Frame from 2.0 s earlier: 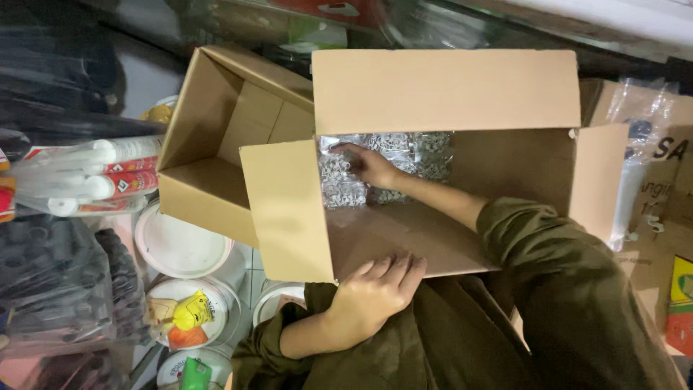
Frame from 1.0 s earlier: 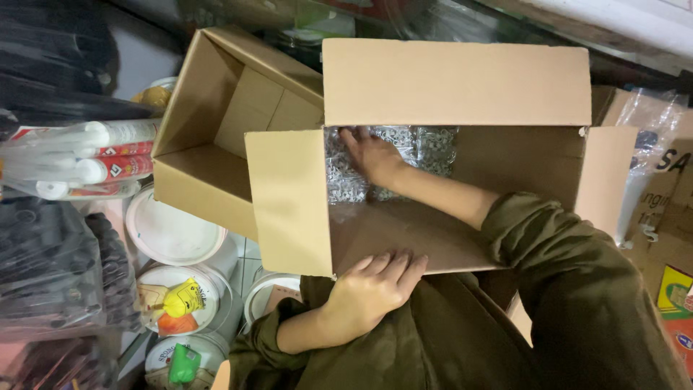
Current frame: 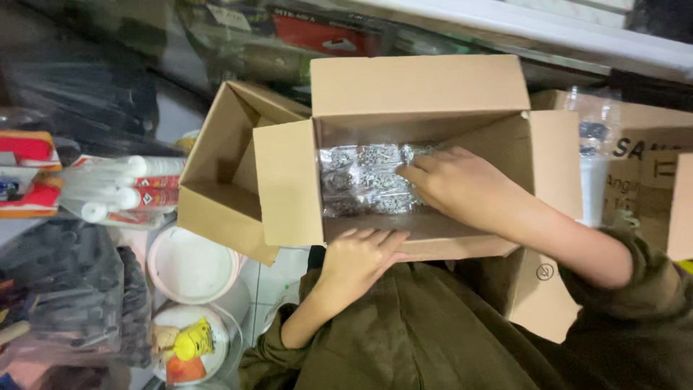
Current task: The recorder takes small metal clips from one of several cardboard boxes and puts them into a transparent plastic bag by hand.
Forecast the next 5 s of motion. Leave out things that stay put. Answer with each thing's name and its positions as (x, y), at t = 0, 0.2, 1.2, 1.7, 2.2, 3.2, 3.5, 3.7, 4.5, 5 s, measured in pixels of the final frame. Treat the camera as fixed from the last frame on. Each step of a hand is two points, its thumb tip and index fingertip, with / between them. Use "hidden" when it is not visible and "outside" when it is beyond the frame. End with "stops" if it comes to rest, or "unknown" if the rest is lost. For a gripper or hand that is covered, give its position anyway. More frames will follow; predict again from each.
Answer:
large open cardboard box: (420, 168) (429, 182) (449, 216) stops
pack of empty plastic bags: (593, 163) (593, 163) (593, 163) (558, 200) (578, 292) (552, 303) (554, 307) (560, 309) (564, 320) (565, 314)
left hand: (402, 257)/(399, 234) (407, 261)/(404, 238) (422, 291)/(423, 288) (571, 330)/(564, 300) (567, 300)/(533, 257) (543, 321)/(534, 280) (544, 325)/(537, 281) (542, 329)/(542, 283) (549, 339)/(559, 275) (553, 336)/(555, 271)
right hand: (419, 191)/(409, 175) (482, 255)/(465, 225) (557, 264)/(584, 242) (555, 262)/(553, 236) (576, 352)/(572, 342) (597, 276)/(608, 274) (592, 292)/(598, 286) (598, 298)/(603, 291) (558, 337)/(555, 314) (553, 320)/(553, 308)

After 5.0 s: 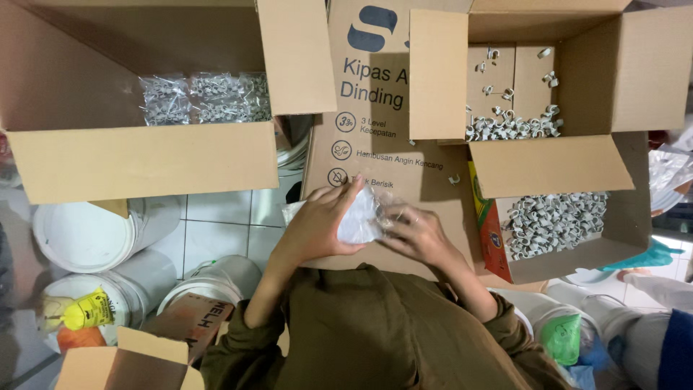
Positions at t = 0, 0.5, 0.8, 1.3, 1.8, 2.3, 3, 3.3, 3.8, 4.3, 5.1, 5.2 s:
pack of empty plastic bags: (357, 217) (350, 222) (357, 215) (347, 162) (356, 113) (354, 106) (351, 80) (351, 80) (352, 76) (349, 84) stops
small transparent plastic bag: hidden hidden (393, 218) (420, 186) (397, 203) (402, 207) (386, 201) (408, 197) (384, 210) (386, 209) (376, 205) (372, 210)
left hand: (363, 248)/(359, 176) (351, 250)/(364, 175) (356, 246)/(357, 172) (359, 187)/(333, 133) (378, 123)/(348, 66) (381, 112)/(344, 62) (369, 215)/(378, 181) (365, 151)/(355, 110) (375, 111)/(380, 71) (383, 222)/(387, 192) (362, 202)/(357, 200) (360, 204)/(358, 201)
right hand: (380, 237)/(375, 223) (372, 242)/(363, 226) (396, 237)/(389, 223) (440, 232)/(436, 216) (426, 223)/(438, 207) (422, 212)/(430, 190) (437, 204)/(431, 197) (450, 204)/(446, 204) (417, 216)/(407, 214) (412, 215)/(414, 202) (406, 211)/(411, 205) (396, 222)/(397, 214)

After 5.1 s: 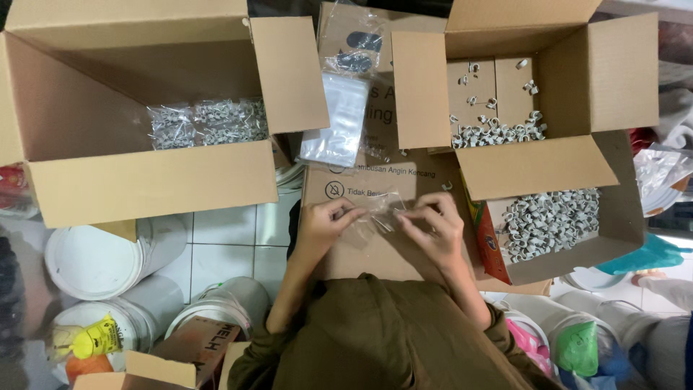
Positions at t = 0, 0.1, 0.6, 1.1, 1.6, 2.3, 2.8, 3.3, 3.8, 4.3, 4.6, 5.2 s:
small transparent plastic bag: (376, 214) (373, 219) (373, 228) (379, 233) (375, 225) (368, 226) (374, 225) (373, 231) stops
small grey cable clip: hidden hidden hidden hidden hidden hidden (408, 218) (387, 227) (373, 232) (362, 237) stops
left hand: (362, 212)/(357, 210) (360, 214)/(358, 211) (384, 259)/(377, 194) (390, 244)/(392, 207) (385, 237)/(377, 207) (384, 237)/(373, 203) (384, 240)/(371, 201) (387, 243)/(373, 207) (390, 247)/(371, 211) (385, 241)/(364, 212) (387, 241)/(368, 210) (389, 243)/(371, 210)
right hand: (404, 218)/(409, 212) (396, 230)/(397, 222) (385, 234)/(373, 213) (384, 266)/(376, 236) (421, 209)/(422, 188) (412, 172)/(400, 155) (408, 225)/(408, 214) (402, 235)/(396, 227) (399, 234)/(390, 229) (389, 163)/(399, 140) (406, 191)/(403, 172) (402, 208)/(410, 185)

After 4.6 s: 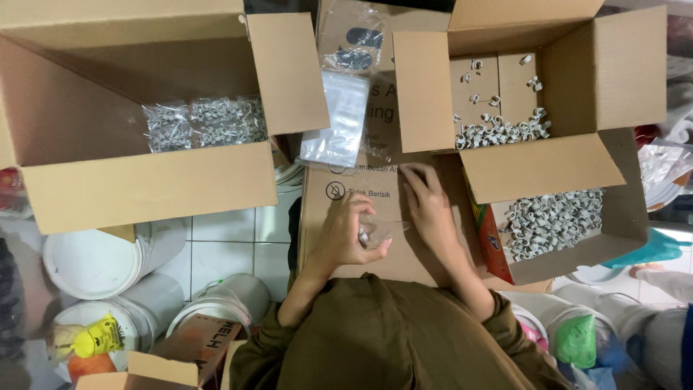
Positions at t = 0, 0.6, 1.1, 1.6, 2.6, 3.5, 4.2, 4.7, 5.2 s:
small grey cable clip: hidden (410, 198) (421, 221) (391, 227) hidden hidden hidden hidden hidden
handful of grey cable clips: hidden hidden hidden hidden hidden (468, 136) (451, 140) (490, 112) (500, 229)
left hand: (389, 240)/(369, 208) (390, 241)/(372, 209) (389, 242)/(372, 209) (392, 246)/(373, 204) (393, 242)/(372, 207) (391, 248)/(384, 227) (398, 246)/(385, 220) (398, 243)/(385, 211) (387, 243)/(367, 216)
right hand: (408, 189)/(404, 169) (403, 206)/(411, 182) (419, 223)/(422, 212) (403, 236)/(404, 228) (440, 238)/(437, 224) (480, 133)/(484, 104) (443, 146)/(428, 121) (481, 102)/(472, 105) (509, 209)/(494, 206)

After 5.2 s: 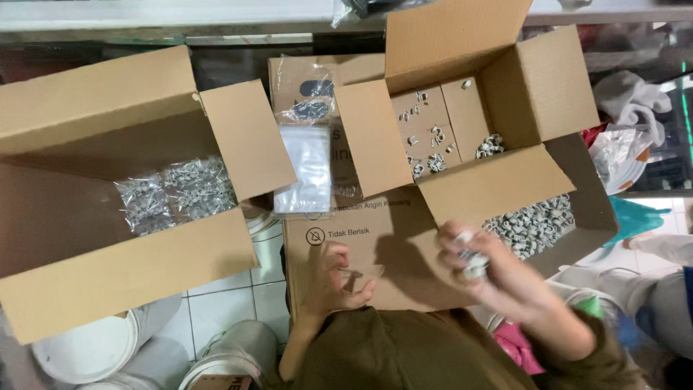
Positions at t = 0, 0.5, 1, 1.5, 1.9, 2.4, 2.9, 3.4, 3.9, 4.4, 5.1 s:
small transparent plastic bag: (357, 277) (350, 276) (349, 278) (347, 276) (349, 272) (355, 264) (365, 264) (365, 265) (359, 268) (353, 266) (350, 270)
handful of grey cable clips: (470, 258) (377, 207) (365, 213) stops
small grey cable clip: hidden hidden (363, 235) (385, 248) hidden hidden hidden hidden hidden hidden hidden
left hand: (371, 282)/(346, 262) (370, 284)/(336, 260) (375, 294)/(342, 254) (374, 291)/(338, 258) (372, 284)/(342, 254) (347, 254)/(352, 241) (387, 276)/(358, 229) (380, 275)/(361, 241) (372, 271)/(361, 237) (365, 263)/(362, 245) (378, 274)/(355, 240)
right hand: (472, 240)/(459, 239) (370, 208)/(372, 192) (382, 247)/(386, 216) (381, 251)/(382, 242) (371, 267)/(374, 258) (377, 262)/(380, 253) (375, 253)/(378, 243) (390, 254)/(385, 239) (391, 218)/(388, 208) (383, 224)/(382, 211) (388, 229)/(391, 220)

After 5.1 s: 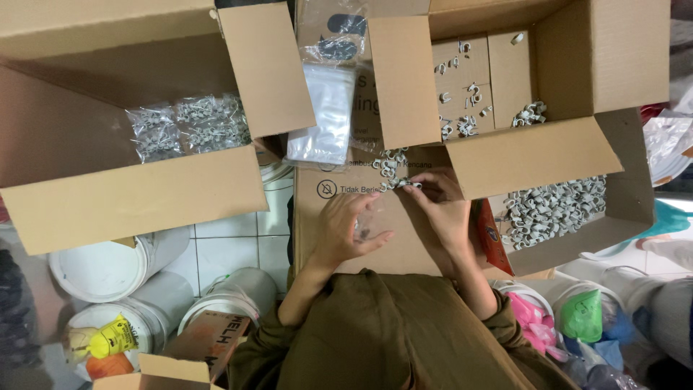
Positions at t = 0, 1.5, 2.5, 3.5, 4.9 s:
small grey cable clip: (409, 184) (388, 228) hidden hidden hidden
small grey cable clip: hidden (402, 192) (401, 193) (395, 235) hidden
left hand: (393, 233)/(376, 194) (394, 238)/(373, 194) (389, 237)/(359, 196) (396, 244)/(367, 192) (387, 240)/(357, 200)
right hand: (410, 189)/(415, 179) (400, 250)/(392, 232) (393, 200)/(403, 182) (398, 243)/(400, 236) (389, 192)/(390, 175)

